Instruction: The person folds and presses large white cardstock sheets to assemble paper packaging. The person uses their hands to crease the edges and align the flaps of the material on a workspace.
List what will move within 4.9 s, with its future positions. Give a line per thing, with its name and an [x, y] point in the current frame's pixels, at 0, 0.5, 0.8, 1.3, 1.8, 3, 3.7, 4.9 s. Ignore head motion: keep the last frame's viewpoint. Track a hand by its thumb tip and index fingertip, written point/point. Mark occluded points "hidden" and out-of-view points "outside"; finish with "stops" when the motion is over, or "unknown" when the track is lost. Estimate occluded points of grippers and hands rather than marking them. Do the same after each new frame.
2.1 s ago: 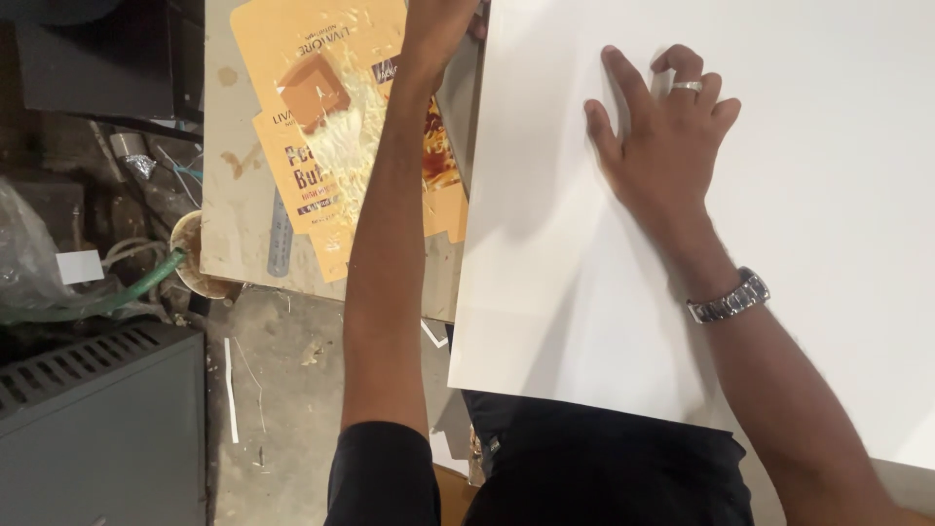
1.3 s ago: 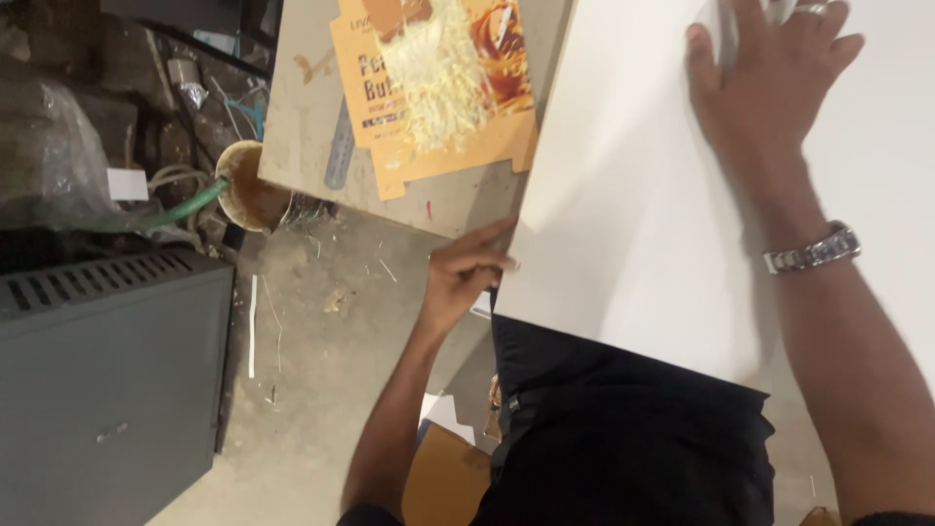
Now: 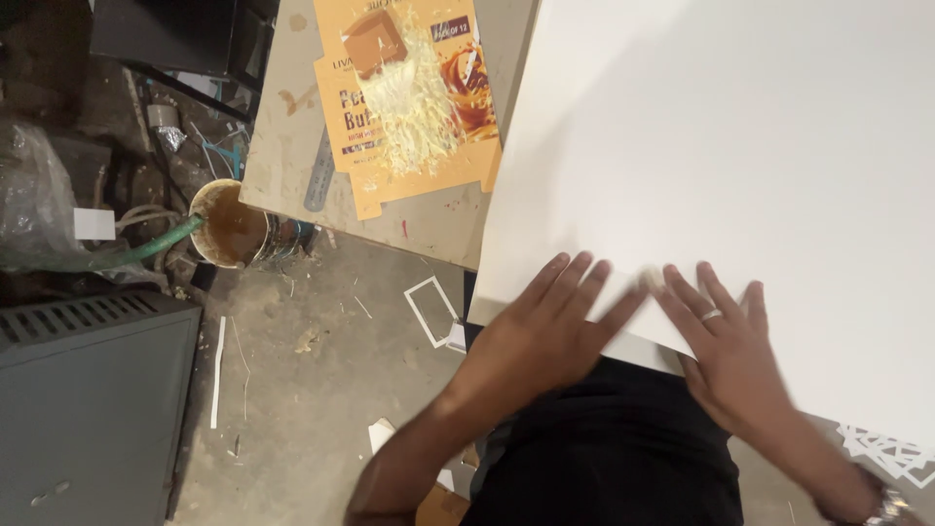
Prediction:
large white cardstock sheet: [745, 168] [744, 94] outside outside outside outside outside outside
large white cardstock sheet: [643, 354] [643, 354] [643, 354] [643, 354] [643, 354] [765, 170] [768, 174] [783, 171]
left hand: [593, 324]/[633, 268] [551, 312]/[517, 288] [553, 307]/[515, 278] [558, 306]/[513, 269] [555, 298]/[500, 251] [568, 279]/[528, 249] [565, 282]/[534, 241] [567, 284]/[531, 240]
right hand: [668, 344]/[647, 279] [566, 165]/[565, 93] [611, 7]/outside outside outside outside outside outside

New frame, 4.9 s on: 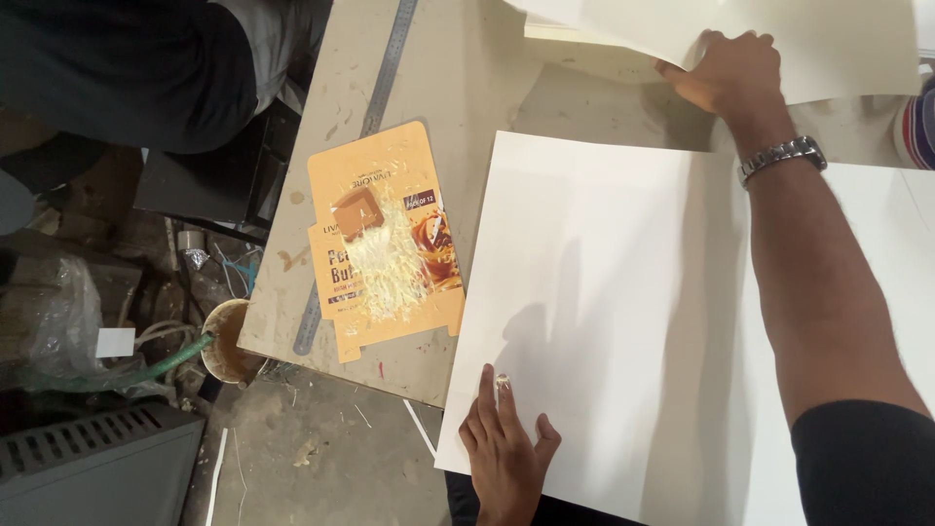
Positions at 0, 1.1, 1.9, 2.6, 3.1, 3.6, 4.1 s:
large white cardstock sheet: [745, 22] [706, 21] [741, 20] [674, 26] hidden hidden hidden
left hand: [536, 417]/[498, 381] [538, 414]/[499, 378] [538, 414]/[498, 378] [537, 415]/[498, 378] [538, 421]/[492, 386] [480, 499]/[448, 416] [488, 490]/[461, 411]
right hand: [654, 73]/[711, 49] [657, 71]/[711, 48] [658, 63]/[710, 44] [683, 91]/[693, 42] [605, 205]/[621, 164] [604, 208]/[626, 156] [613, 187]/[626, 138]

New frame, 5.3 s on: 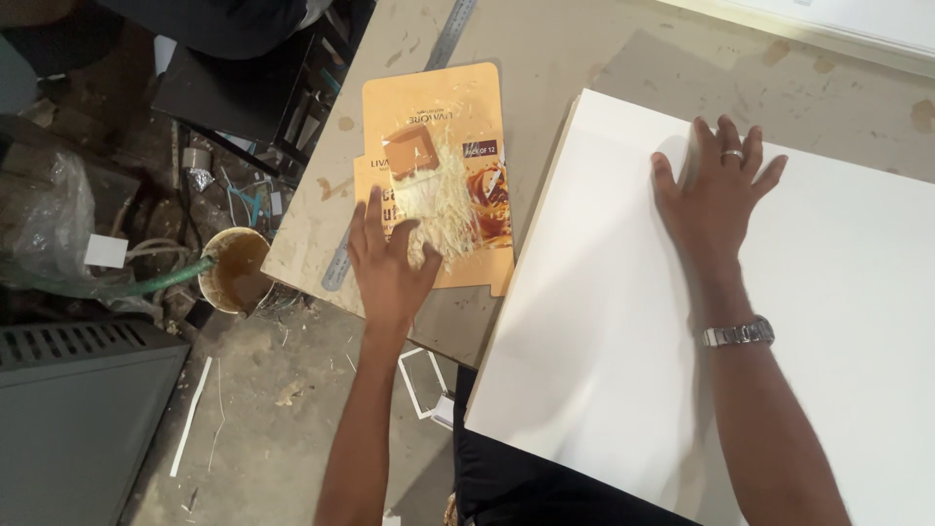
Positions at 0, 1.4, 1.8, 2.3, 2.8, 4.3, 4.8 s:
left hand: [425, 245]/[415, 226] [574, 115]/[582, 90] [562, 131]/[575, 115] [573, 111]/[590, 88] [542, 178]/[561, 158] [451, 419]/[459, 419] [443, 419]/[459, 413]

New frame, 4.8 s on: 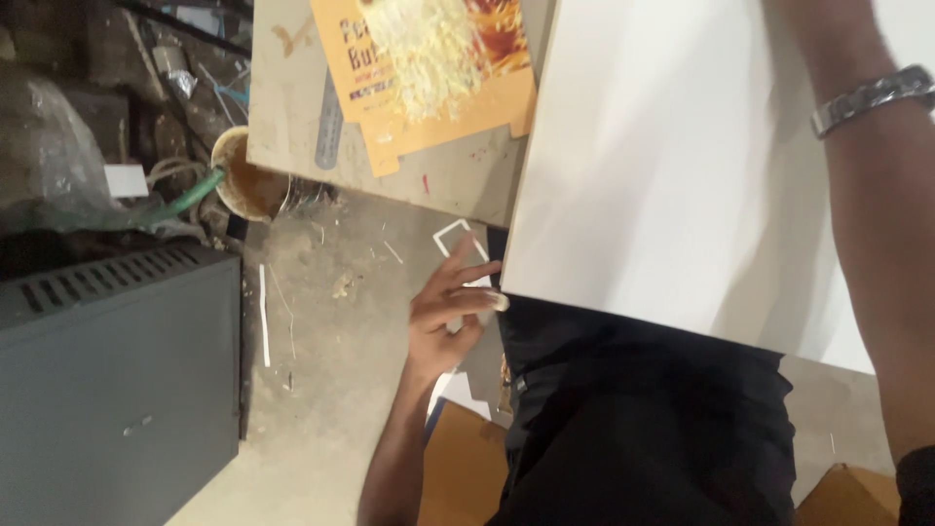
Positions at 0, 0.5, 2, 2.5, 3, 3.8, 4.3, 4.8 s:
large white cardstock sheet: [782, 131] [782, 131] [782, 131] [782, 131] [782, 131] [782, 131] [782, 131] [809, 128]
left hand: [481, 305]/[497, 293] outside [498, 299]/[515, 285] [502, 299]/[519, 272] [607, 329]/[595, 280] [628, 344]/[632, 217] [630, 337]/[635, 225] [632, 345]/[645, 241]

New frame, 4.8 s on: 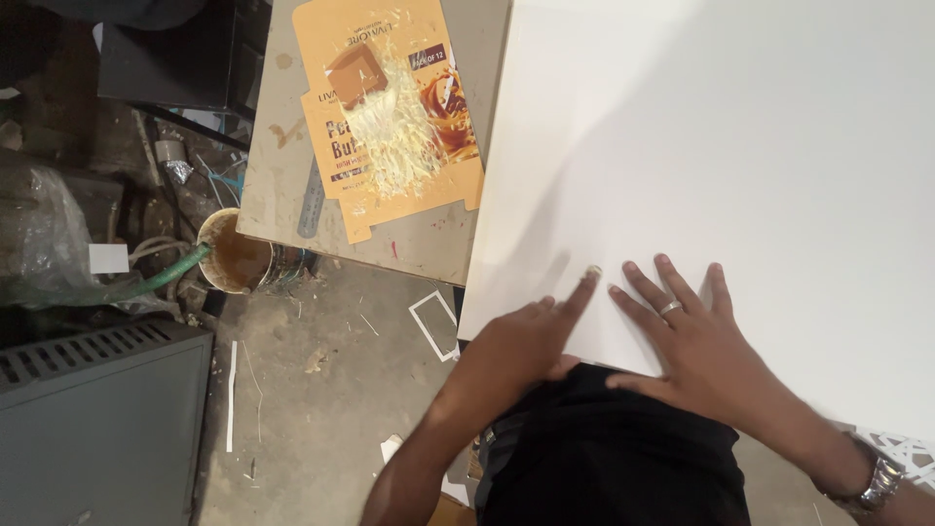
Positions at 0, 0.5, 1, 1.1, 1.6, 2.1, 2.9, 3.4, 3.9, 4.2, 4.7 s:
large white cardstock sheet: [738, 187] [737, 159] [683, 68] [621, 41] outside outside outside outside outside hidden hidden
left hand: [579, 370]/[584, 272] [570, 350]/[587, 360] [547, 325]/[528, 289] [548, 324]/[527, 289] [558, 323]/[528, 286] [417, 133]/[394, 96] [390, 142]/[378, 125] [399, 189]/[389, 178] [403, 233]/[395, 219] [413, 207]/[406, 183] [426, 173]/[436, 143]
right hand: [612, 397]/[610, 288] [658, 284]/[641, 225] [581, 138]/[563, 81] [613, 95]/[602, 38] outside outside outside unknown

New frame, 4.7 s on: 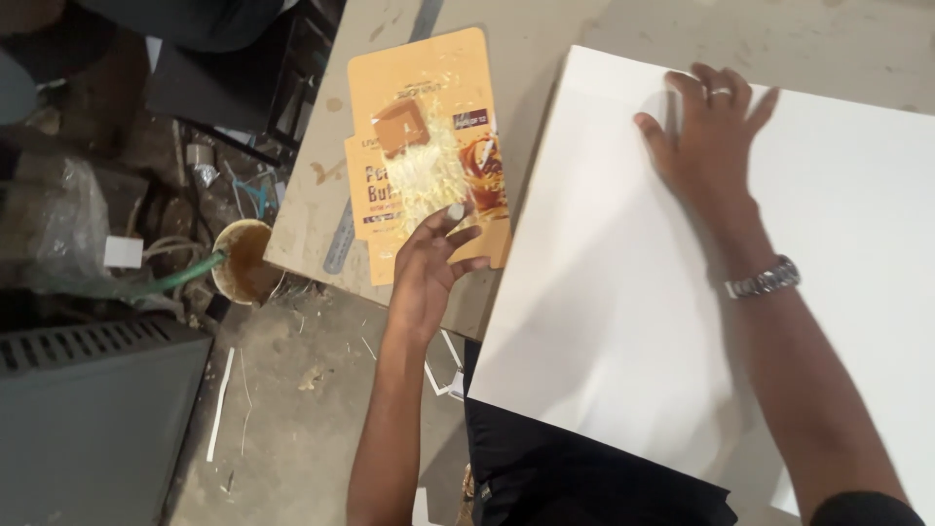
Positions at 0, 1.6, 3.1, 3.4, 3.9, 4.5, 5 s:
large white cardstock sheet: [738, 285] [738, 285] [737, 305] [726, 293] [740, 287] [743, 268] [743, 268]
left hand: [442, 237]/[456, 206] [546, 89]/[544, 30] [457, 416]/[483, 345] [464, 414]/[484, 340] [463, 402]/[482, 331] [500, 372]/[472, 281] [556, 87]/[558, 50]
right hand: [642, 124]/[675, 83] [627, 114]/[670, 60] unknown

